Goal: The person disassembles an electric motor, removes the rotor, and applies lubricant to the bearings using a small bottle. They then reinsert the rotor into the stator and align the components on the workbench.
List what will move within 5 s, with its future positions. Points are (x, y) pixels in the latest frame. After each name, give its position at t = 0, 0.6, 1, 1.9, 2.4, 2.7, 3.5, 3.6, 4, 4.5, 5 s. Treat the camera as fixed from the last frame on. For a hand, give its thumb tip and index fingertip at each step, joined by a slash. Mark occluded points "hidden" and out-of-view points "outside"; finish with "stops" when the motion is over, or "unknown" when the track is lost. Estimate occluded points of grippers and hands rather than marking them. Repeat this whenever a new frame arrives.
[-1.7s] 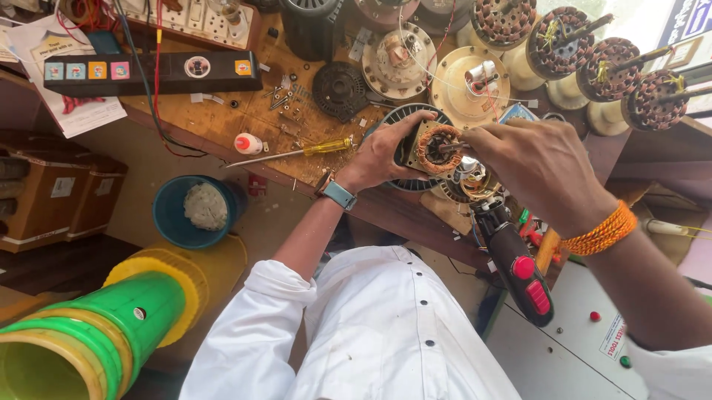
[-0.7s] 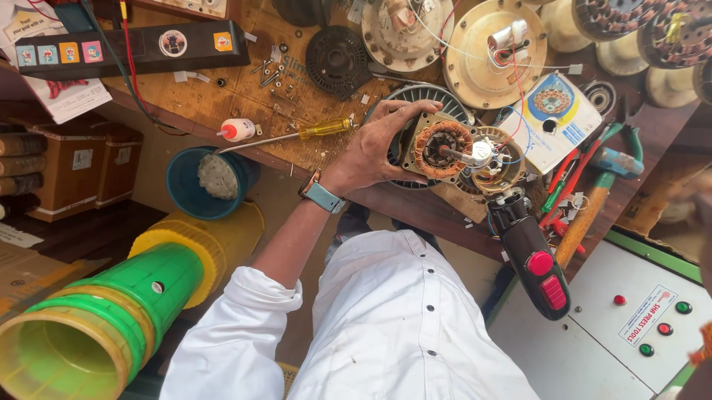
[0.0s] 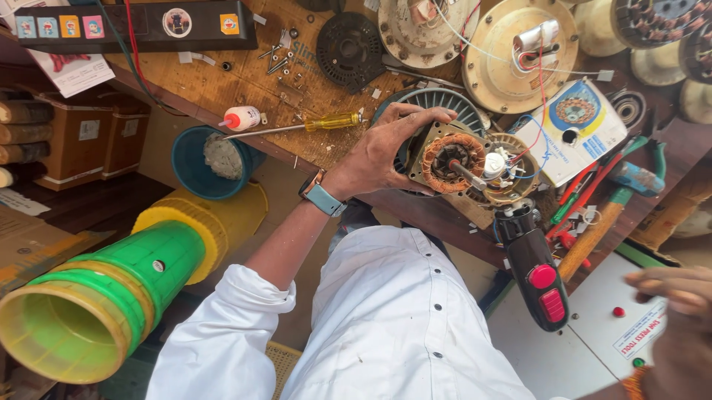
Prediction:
copper-wound motor stator: (451, 161) (455, 155) (456, 152) (458, 153) (457, 150) (457, 148) (458, 147) (458, 147) (455, 145) (454, 143) (450, 140)
left hand: (433, 199)/(448, 114) (442, 187)/(456, 111) (444, 186)/(459, 110) (459, 195)/(470, 118) (460, 189)/(471, 118) (459, 188)/(471, 117) (462, 184)/(472, 114) (461, 185)/(472, 114) (459, 184)/(470, 116) (460, 179)/(470, 113) (451, 178)/(464, 109)
right hand: (656, 298)/(644, 292) (512, 192)/(499, 159) (495, 176)/(506, 159) (504, 177)/(492, 156) (503, 177)/(484, 151) (503, 177)/(485, 149) (490, 177)/(481, 156) (489, 176)/(481, 155) (492, 170)/(491, 155) (473, 176)/(501, 156) (500, 170)/(495, 147)

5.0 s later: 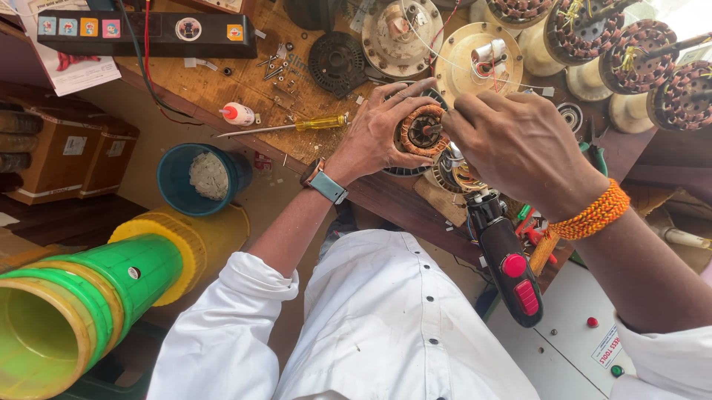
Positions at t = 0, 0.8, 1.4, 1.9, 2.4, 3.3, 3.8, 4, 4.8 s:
left hand: (427, 170)/(435, 106) (424, 167)/(433, 103) (441, 189)/(426, 135) (384, 206)/(384, 195) (364, 215)/(358, 210) (300, 27)/(286, 20) (303, 36)/(304, 23) (310, 42)/(307, 29) (424, 126)/(434, 101)
right hand: (466, 142)/(461, 120) (436, 130)/(474, 134) (513, 204)/(500, 206) (523, 207)/(510, 209) (530, 203)/(522, 202) (560, 232)/(553, 229) (549, 286)/(538, 288) (558, 288)/(547, 287) (578, 255)/(563, 254)

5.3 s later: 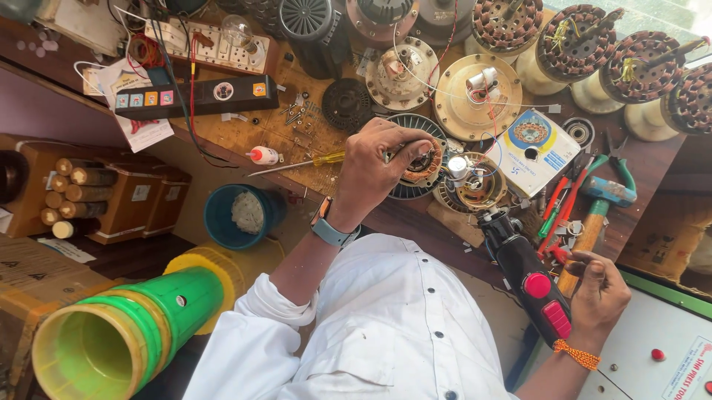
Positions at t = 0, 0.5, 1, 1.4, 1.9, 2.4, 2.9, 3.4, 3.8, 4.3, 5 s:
black fan stand with red knobs: (528, 278) (528, 278) (528, 278) (528, 278) (523, 271) (553, 293) (555, 297) (563, 250) (553, 261) (559, 273) (532, 217)
brass-coloured motor end cover: (479, 183) (479, 183) (479, 183) (479, 183) (496, 178) (512, 173) (552, 156) (531, 70) (515, 73) (517, 100) (433, 60)
left hand: (430, 149)/(429, 139) (423, 158)/(423, 138) (415, 162)/(413, 146) (411, 183)/(410, 166) (493, 169)/(514, 157) (425, 149)/(425, 120) (414, 187)/(410, 106) (411, 198)/(404, 124) (410, 187)/(448, 106) (425, 194)/(415, 130) (396, 111)/(397, 96)
right hand: (594, 262)/(576, 258) (597, 264)/(575, 258) (556, 250)/(548, 248) (529, 226)/(522, 224) (508, 237)/(500, 225) (537, 260)/(522, 239) (581, 282)/(539, 249) (594, 205)/(569, 186) (584, 213)/(580, 186) (571, 239)/(589, 216) (531, 185)/(551, 143)

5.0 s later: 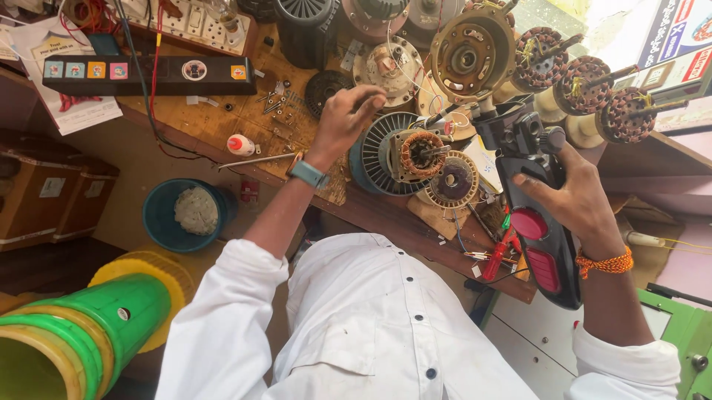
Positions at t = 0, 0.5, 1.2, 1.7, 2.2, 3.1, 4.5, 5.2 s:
black fan stand with red knobs: (537, 206) (518, 218) (526, 211) (525, 216) (533, 225) (526, 174) (529, 191) (544, 236)
brass-coloured motor end cover: (472, 56) (492, 60) (427, 69) (447, 51) (457, 63) (456, 100) (443, 143) (414, 123)
left hand: (384, 107)/(382, 93) (421, 119)/(426, 114) (379, 124)/(382, 99) (384, 190)/(383, 178) (440, 171)/(440, 144) (457, 108)/(492, 34) (448, 119)/(447, 61) (461, 129)/(469, 69)
right hand: (516, 180)/(529, 144) (493, 197)/(513, 161) (510, 203)/(528, 169) (518, 191)/(531, 173) (535, 182)/(532, 163) (509, 168)/(521, 136) (519, 217)/(530, 162) (533, 249)/(541, 205)

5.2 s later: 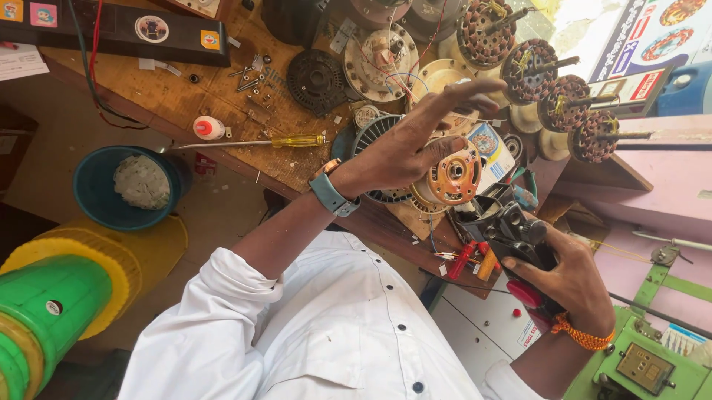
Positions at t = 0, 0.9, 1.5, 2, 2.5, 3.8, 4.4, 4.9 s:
black fan stand with red knobs: (521, 256) (526, 237) (533, 253) (530, 245) (527, 238) (506, 252) (471, 262) (486, 267)
brass-coloured motor end cover: (451, 172) (432, 163) hidden hidden hidden (439, 157) (425, 161) (424, 167)
black power cord: hidden hidden (478, 282) (386, 284) (318, 295) (394, 282) stops
left hand: (463, 148)/(481, 88) (403, 203)/(365, 145) (442, 291)/(449, 253) (390, 296)/(387, 285) (324, 307)/(313, 314) (457, 131)/(465, 114) (446, 128)/(459, 124) (436, 136)/(458, 127)
right hand: (507, 264)/(518, 221) (507, 246)/(517, 196) (506, 240)/(511, 211) unknown

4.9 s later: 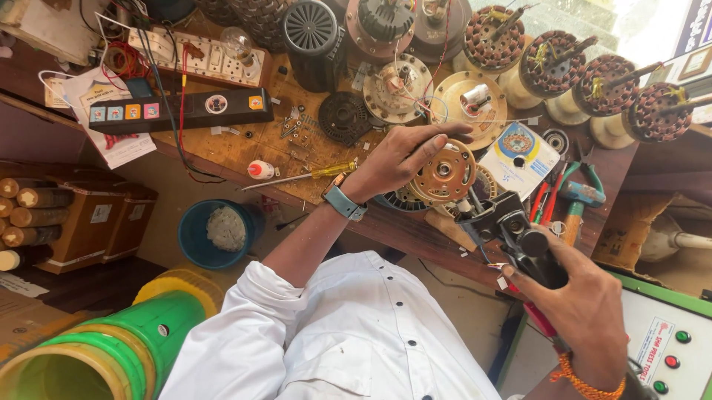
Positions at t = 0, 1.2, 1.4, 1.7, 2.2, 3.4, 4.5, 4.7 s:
black fan stand with red knobs: (532, 267) (497, 312) (492, 313) (492, 315) (489, 317) (549, 330) (501, 328) (510, 327)
brass-coloured motor end cover: (442, 171) (445, 180) (444, 180) (445, 178) (447, 181) (498, 179) (477, 170) (485, 170)
left hand: (442, 139)/(465, 128) (455, 146)/(472, 147) (456, 146)/(472, 148) (457, 145)/(471, 148) (455, 149)/(473, 151) (444, 235)/(447, 214) (434, 214)/(415, 134) (440, 220)/(414, 154)
right hand: (507, 273)/(536, 230) (480, 288)/(499, 272) (475, 288)/(494, 275) (474, 287)/(493, 275) (474, 291)/(492, 277) (539, 294)/(549, 288) (498, 282)/(508, 273) (508, 280)/(510, 266)

